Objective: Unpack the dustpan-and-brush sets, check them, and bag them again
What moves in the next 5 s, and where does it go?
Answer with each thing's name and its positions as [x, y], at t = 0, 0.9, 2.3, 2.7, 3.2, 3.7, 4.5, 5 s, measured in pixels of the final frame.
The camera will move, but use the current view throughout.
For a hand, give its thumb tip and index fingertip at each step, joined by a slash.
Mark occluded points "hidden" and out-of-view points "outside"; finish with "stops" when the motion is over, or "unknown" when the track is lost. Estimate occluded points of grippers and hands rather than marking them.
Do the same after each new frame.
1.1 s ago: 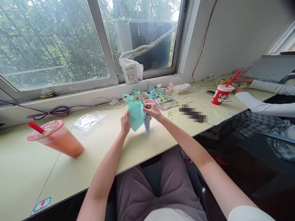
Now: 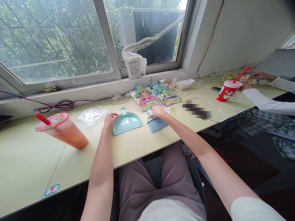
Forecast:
teal dustpan: [127, 123] [135, 130] [134, 117] [134, 114] [128, 109] [131, 106] [134, 109] [132, 111]
teal hand brush: [155, 122] [140, 129] [134, 117] [134, 114] [128, 108] [131, 105] [134, 109] [132, 110]
colorful label card: [172, 112] [172, 112] [169, 117] [154, 135] [134, 102] [138, 107] [140, 109] [138, 112]
clear plastic bag: [92, 115] [92, 115] [92, 115] [92, 115] [92, 115] [92, 115] [92, 115] [101, 118]
left hand: [120, 115]/[119, 117] [137, 120]/[134, 122] [128, 111]/[126, 115] [128, 110]/[127, 113] [126, 110]/[126, 110] [133, 112]/[129, 108] unknown
right hand: [150, 117]/[153, 112] [136, 121]/[141, 121] [167, 131]/[165, 123] [163, 134]/[155, 134] [132, 114]/[130, 113] [140, 108]/[141, 102] [141, 110]/[141, 106] [139, 113]/[139, 109]

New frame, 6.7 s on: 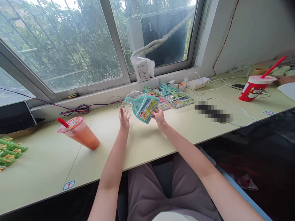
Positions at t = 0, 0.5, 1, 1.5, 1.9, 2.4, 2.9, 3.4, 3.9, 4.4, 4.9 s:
teal dustpan: [144, 107] [147, 106] [148, 106] [146, 106] [148, 105] [142, 106] [142, 112] [146, 109] [136, 107] [119, 113] [120, 113]
teal hand brush: [144, 107] [147, 106] [148, 106] [146, 106] [148, 105] [142, 106] [142, 112] [146, 109] [136, 107] [119, 112] [120, 112]
colorful label card: [148, 109] [151, 109] [152, 111] [150, 111] [151, 108] [145, 110] [144, 115] [148, 114] [137, 112] [122, 114] [123, 115]
clear plastic bag: [135, 102] [142, 103] [146, 104] [144, 104] [147, 103] [142, 106] [142, 112] [146, 109] [136, 107] [119, 112] [120, 113]
pink dustpan: [161, 103] [161, 103] [161, 103] [161, 103] [161, 103] [161, 103] [161, 103] [161, 103] [161, 103] [155, 103] [154, 106]
pink hand brush: [161, 102] [161, 102] [161, 102] [161, 102] [161, 102] [161, 102] [161, 102] [161, 102] [161, 102] [155, 102] [154, 105]
colorful label card: [164, 106] [164, 106] [164, 106] [164, 106] [164, 106] [164, 106] [164, 106] [164, 106] [164, 106] [157, 108] [157, 111]
clear plastic bag: [162, 104] [162, 104] [162, 104] [162, 104] [162, 104] [162, 104] [162, 104] [162, 104] [162, 104] [155, 104] [154, 107]
left hand: [125, 106]/[124, 107] [146, 112]/[147, 109] [150, 116]/[146, 110] [148, 117]/[145, 110] [149, 117]/[154, 116] [139, 114]/[140, 113] unknown
right hand: [149, 110]/[151, 108] [151, 109]/[154, 107] [156, 107]/[155, 107] [154, 105]/[154, 107] [153, 108]/[155, 106] [155, 103]/[154, 107] [153, 109]/[154, 110] [157, 109]/[156, 103] [155, 107]/[155, 103] [164, 100]/[162, 97] [159, 100]/[159, 100]

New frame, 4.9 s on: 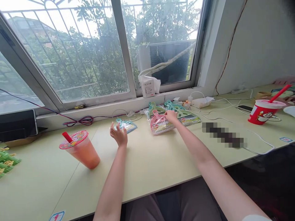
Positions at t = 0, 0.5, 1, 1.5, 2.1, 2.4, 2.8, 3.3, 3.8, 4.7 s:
pink dustpan: [160, 123] [162, 132] [160, 126] [166, 129] [162, 129] [168, 126] [169, 129] [169, 128] [168, 128] [155, 135]
pink hand brush: [160, 122] [162, 132] [160, 126] [166, 129] [162, 129] [168, 126] [169, 129] [169, 128] [168, 128] [155, 135]
colorful label card: [163, 128] [152, 137] [150, 126] [152, 129] [155, 127] [157, 124] [158, 126] [158, 125] [159, 125] [155, 129]
clear plastic bag: [160, 124] [156, 132] [151, 121] [153, 124] [152, 123] [155, 121] [155, 123] [155, 121] [156, 121] [136, 118]
left hand: [125, 127]/[121, 123] [147, 128]/[145, 126] [140, 127]/[138, 123] [141, 127]/[142, 124] [134, 124]/[137, 124] [138, 124]/[141, 125] [149, 131]/[150, 134] [154, 137]/[154, 138] [153, 137]/[152, 138] [127, 129]/[127, 128]
right hand: [165, 116]/[164, 117] [155, 122]/[154, 118] [153, 124]/[154, 125] [154, 128]/[154, 122] [155, 127]/[156, 122] [158, 124]/[160, 119] [157, 124]/[160, 121] [157, 124]/[161, 120] [159, 123]/[161, 119] [156, 129]/[154, 124]

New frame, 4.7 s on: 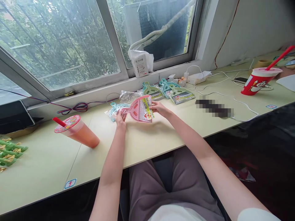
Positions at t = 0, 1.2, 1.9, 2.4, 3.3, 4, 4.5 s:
pink dustpan: [140, 110] [148, 115] [154, 122] [154, 121] [155, 122] [147, 116] [144, 123]
pink hand brush: [140, 110] [148, 115] [154, 123] [154, 121] [155, 122] [169, 95] [177, 117]
colorful label card: [147, 109] [176, 109] [182, 113] stops
clear plastic bag: [128, 100] [107, 114] stops
left hand: [121, 111]/[121, 110] [138, 110]/[139, 116] [144, 114]/[145, 118] [144, 112]/[145, 116] [145, 113]/[146, 117] [138, 114]/[139, 117] [135, 114]/[135, 118]
right hand: [149, 109]/[146, 104] [181, 105]/[179, 102] [148, 117]/[151, 118] [149, 115]/[151, 117] [149, 116]/[153, 118] [158, 92]/[164, 95] [171, 115]/[173, 111]

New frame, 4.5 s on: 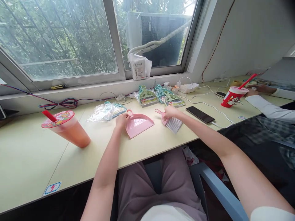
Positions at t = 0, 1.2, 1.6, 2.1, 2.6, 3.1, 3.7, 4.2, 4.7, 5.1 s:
pink dustpan: [138, 125] [152, 126] [151, 128] [153, 127] [152, 126] [142, 118] [140, 115] [137, 115] [139, 116] [134, 108]
pink hand brush: [171, 122] [154, 126] [152, 128] [153, 127] [152, 126] [142, 118] [141, 115] [137, 115] [139, 116] [134, 108]
colorful label card: [176, 117] [176, 117] [176, 117] [176, 117] [176, 117] [176, 117] [165, 142] [137, 113] [144, 118] [142, 111]
left hand: [131, 116]/[130, 119] [138, 119]/[137, 120] [137, 120]/[138, 117] [139, 119]/[141, 120] [138, 119]/[141, 120] [136, 114]/[138, 115] [136, 114]/[135, 114] [131, 110]/[133, 111] [139, 119]/[137, 112] [137, 113]/[132, 106]
right hand: [165, 119]/[167, 116] [148, 120]/[150, 118] [145, 122]/[147, 121] [147, 121]/[147, 121] [146, 122]/[148, 123] [147, 109]/[144, 109] [171, 156]/[165, 160] [144, 112]/[147, 114] [149, 112]/[145, 112] [142, 109]/[141, 107]

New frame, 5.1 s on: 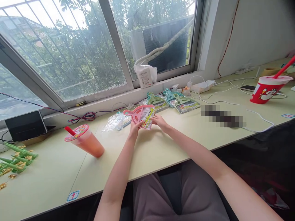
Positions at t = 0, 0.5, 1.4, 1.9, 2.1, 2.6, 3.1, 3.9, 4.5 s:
pink dustpan: [142, 116] [149, 116] [148, 118] [149, 119] [146, 118] [147, 114] [149, 111] [146, 113] [148, 114]
pink hand brush: [142, 115] [149, 116] [148, 117] [149, 118] [146, 117] [147, 114] [149, 111] [146, 113] [148, 114]
clear plastic bag: [113, 123] [115, 123] [124, 121] [126, 117] [130, 112] [134, 107] [143, 108] stops
left hand: [145, 121]/[140, 114] [129, 119]/[130, 119] [135, 126]/[133, 124] [127, 121]/[130, 121] [131, 119]/[133, 118] [123, 115]/[126, 113] [145, 118]/[143, 113] [147, 119]/[144, 114] [146, 119]/[142, 114]
right hand: [150, 117]/[149, 114] [154, 118]/[155, 115] [154, 119]/[154, 116] [156, 119]/[156, 115] [153, 119]/[153, 116] [151, 116]/[154, 114] [153, 115]/[156, 114] [152, 117]/[156, 113] [156, 114]/[160, 110]

